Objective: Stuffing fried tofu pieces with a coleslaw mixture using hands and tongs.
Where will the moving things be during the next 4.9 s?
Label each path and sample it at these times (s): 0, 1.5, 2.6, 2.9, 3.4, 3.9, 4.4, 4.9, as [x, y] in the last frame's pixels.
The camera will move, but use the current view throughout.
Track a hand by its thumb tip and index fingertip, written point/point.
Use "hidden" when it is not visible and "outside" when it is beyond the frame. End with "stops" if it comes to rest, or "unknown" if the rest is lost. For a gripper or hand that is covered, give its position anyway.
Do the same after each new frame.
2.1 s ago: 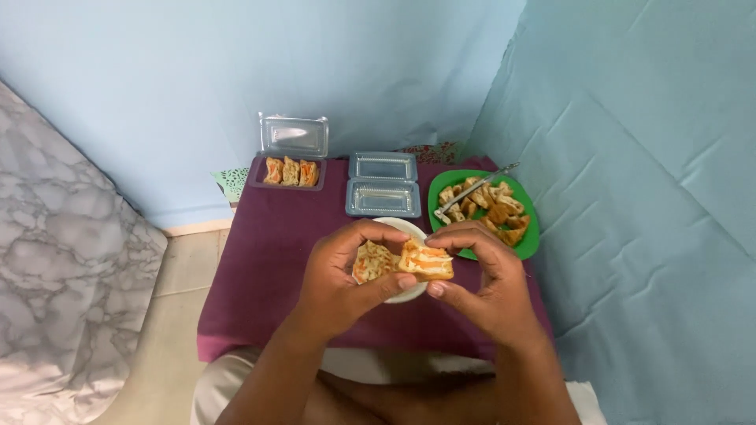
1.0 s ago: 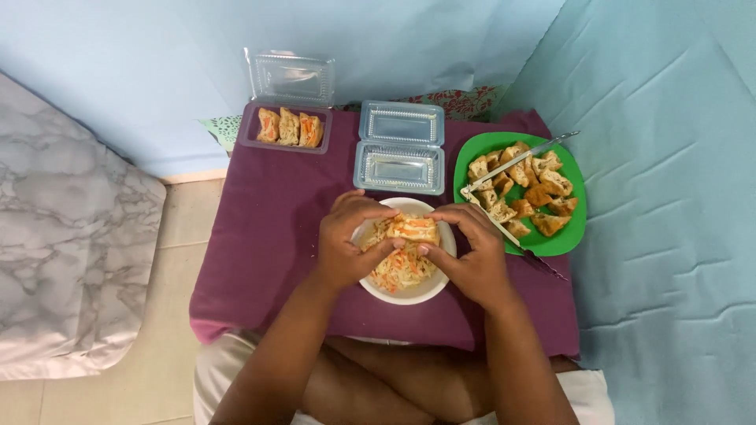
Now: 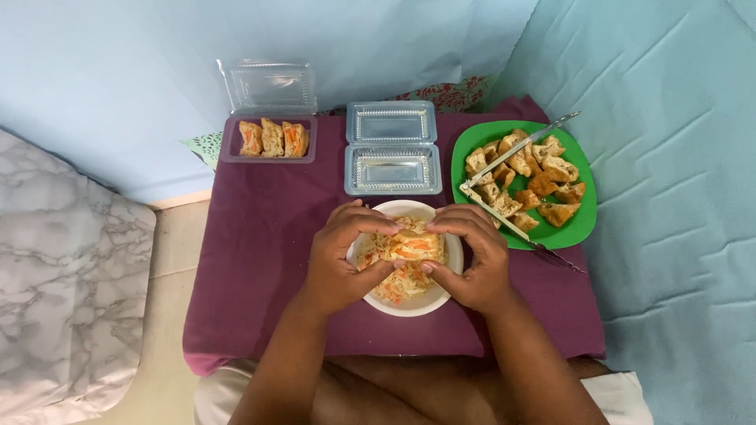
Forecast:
stuffed fried tofu piece: [415, 248] [396, 249] [387, 246] [387, 245] [385, 245] [384, 241] stops
metal tongs: [509, 155] [509, 155] [509, 155] [509, 155] [507, 156] [541, 184] [534, 237] [517, 238]
left hand: [402, 261]/[394, 230] [397, 263]/[379, 214] [402, 264]/[376, 221] [403, 263]/[379, 225] [399, 262]/[378, 225] stops
right hand: [416, 258]/[428, 227] [408, 269]/[416, 246] [479, 218]/[480, 179] [470, 217]/[476, 177] [481, 218]/[478, 180] [525, 196]/[531, 176] [569, 265]/[557, 251] [529, 260]/[526, 243]

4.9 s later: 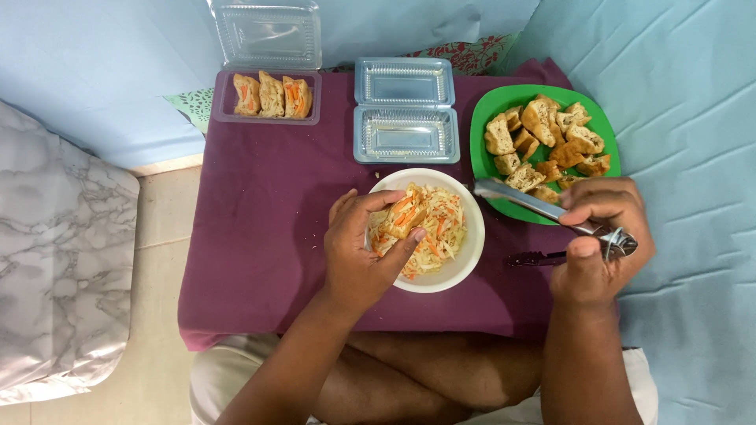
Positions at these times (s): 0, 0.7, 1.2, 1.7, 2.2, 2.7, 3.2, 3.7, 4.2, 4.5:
stuffed fried tofu piece: [405, 214] [405, 213] [407, 217] [405, 213] [402, 208] [393, 203] stops
metal tongs: [553, 214] [565, 230] [590, 216] [539, 231] [517, 238] [555, 216] [534, 218] stops
left hand: [418, 235]/[397, 197] [421, 232]/[398, 194] [418, 237]/[399, 199] [415, 233]/[396, 197] [414, 228]/[392, 194] [406, 220]/[387, 186] [400, 215]/[382, 179] [402, 219]/[382, 181] [400, 219]/[377, 190] [400, 217]/[377, 190]
right hand: [581, 238]/[568, 219] [555, 278]/[534, 213] [680, 255]/[613, 199] [534, 289]/[532, 215] [474, 288]/[494, 222] [517, 247]/[579, 207] [504, 249]/[559, 213] [508, 250]/[560, 214] stops

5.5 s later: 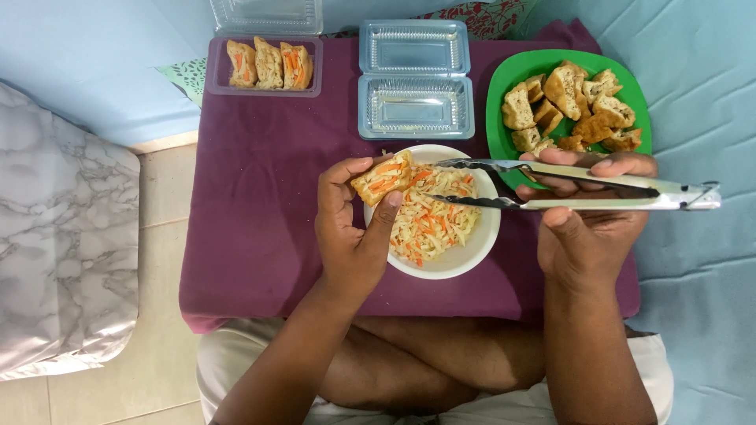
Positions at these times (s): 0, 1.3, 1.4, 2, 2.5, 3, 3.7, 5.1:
stuffed fried tofu piece: [384, 177] [384, 175] [384, 175] [387, 178] [397, 190] [402, 193] [400, 188] [397, 182]
metal tongs: [575, 189] [586, 199] [586, 198] [590, 195] [592, 200] [592, 203] [601, 194] [556, 205]
left hand: [400, 199]/[367, 163] [397, 199]/[367, 164] [397, 199]/[367, 164] [399, 198]/[371, 164] [411, 207]/[385, 176] [415, 209]/[388, 179] [415, 206]/[387, 176] [408, 201]/[384, 172]
right hand: [556, 225]/[609, 173] [547, 223]/[612, 186] [551, 219]/[612, 186] [553, 226]/[621, 180] [559, 225]/[625, 188] [553, 224]/[620, 196] [566, 217]/[636, 182] [483, 228]/[558, 171]

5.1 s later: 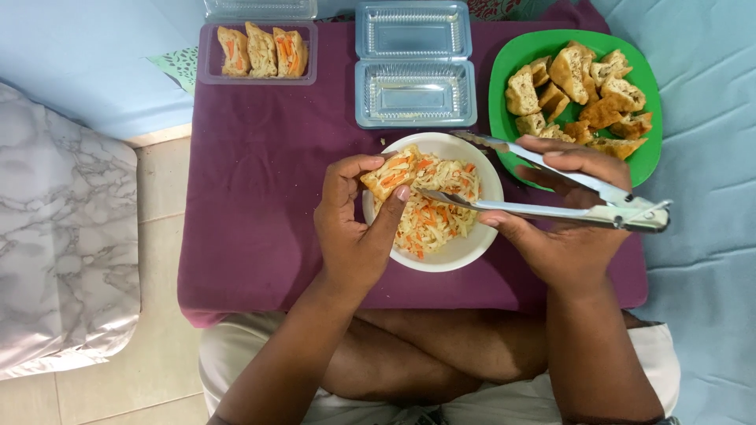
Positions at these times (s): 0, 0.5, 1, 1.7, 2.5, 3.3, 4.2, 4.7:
stuffed fried tofu piece: [392, 174] [392, 173] [392, 173] [392, 174] [404, 176] [413, 177] [427, 181] [426, 188]
metal tongs: [558, 195] [608, 172] [609, 115] [541, 115] [521, 110] [616, 128] stops
left hand: [404, 193]/[378, 164] [405, 192]/[376, 163] [406, 192]/[377, 163] [405, 193]/[378, 162] [413, 189]/[387, 166] [422, 195]/[391, 164] [426, 199]/[403, 170] [424, 203]/[406, 175]
right hand: [482, 220]/[559, 159] [528, 166]/[644, 131] [570, 137]/[570, 138] [560, 153]/[548, 121] [539, 148]/[537, 126] [457, 202]/[486, 147] [430, 219]/[439, 180] [424, 222]/[429, 186]

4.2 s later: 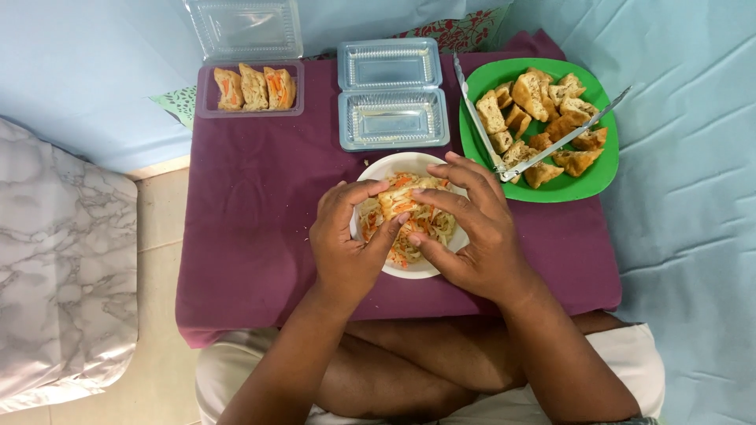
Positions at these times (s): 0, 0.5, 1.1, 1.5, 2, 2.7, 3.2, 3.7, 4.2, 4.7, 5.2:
stuffed fried tofu piece: [404, 197] [403, 203] [406, 204] [403, 208] [403, 208] [406, 203] [408, 205] [410, 207] [416, 213] [400, 200] [400, 200]
left hand: [405, 214]/[382, 188] [403, 217]/[384, 192] [401, 217]/[386, 194] [402, 220]/[387, 195] [402, 219]/[390, 196] [401, 215]/[391, 193] [401, 217]/[389, 192] [407, 219]/[391, 196] [418, 234]/[389, 194] [399, 226]/[371, 198] [402, 224]/[373, 200]
right hand: [408, 231]/[413, 195] [403, 234]/[405, 201] [400, 238]/[401, 206] [403, 239]/[405, 201] [399, 238]/[400, 203] [399, 243]/[400, 209] [404, 246]/[406, 213] [407, 243]/[412, 208] [420, 236]/[446, 184] [428, 219]/[462, 180] [411, 228]/[435, 211]

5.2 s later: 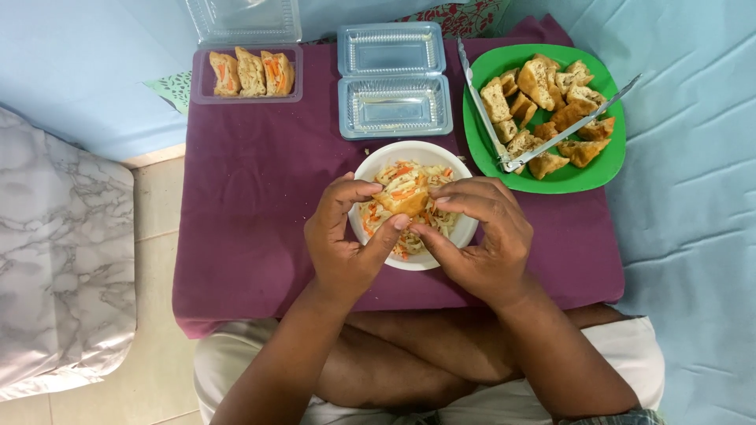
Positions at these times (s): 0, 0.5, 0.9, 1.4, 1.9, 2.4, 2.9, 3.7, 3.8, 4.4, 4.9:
stuffed fried tofu piece: [403, 191] [415, 190] [421, 194] [423, 195] [410, 190] [418, 188] [420, 187] [421, 186] [421, 185] [421, 183] [422, 190]
left hand: [404, 216]/[375, 191] [400, 209]/[394, 189] [402, 212]/[397, 193] [417, 218]/[384, 167] [409, 210]/[379, 184] [411, 212]/[387, 185] [408, 210]/[386, 189] [408, 209]/[390, 191] [407, 209]/[389, 191] [411, 207]/[393, 192] [405, 206]/[400, 198]
right hand: [414, 220]/[439, 203] [425, 204]/[440, 197] [430, 202]/[444, 198] [434, 205]/[447, 204] [425, 200]/[432, 171] [427, 200]/[435, 176] [430, 197]/[452, 183] [432, 192]/[453, 177] [433, 191]/[456, 176] [414, 205]/[451, 171] [414, 207]/[438, 178]

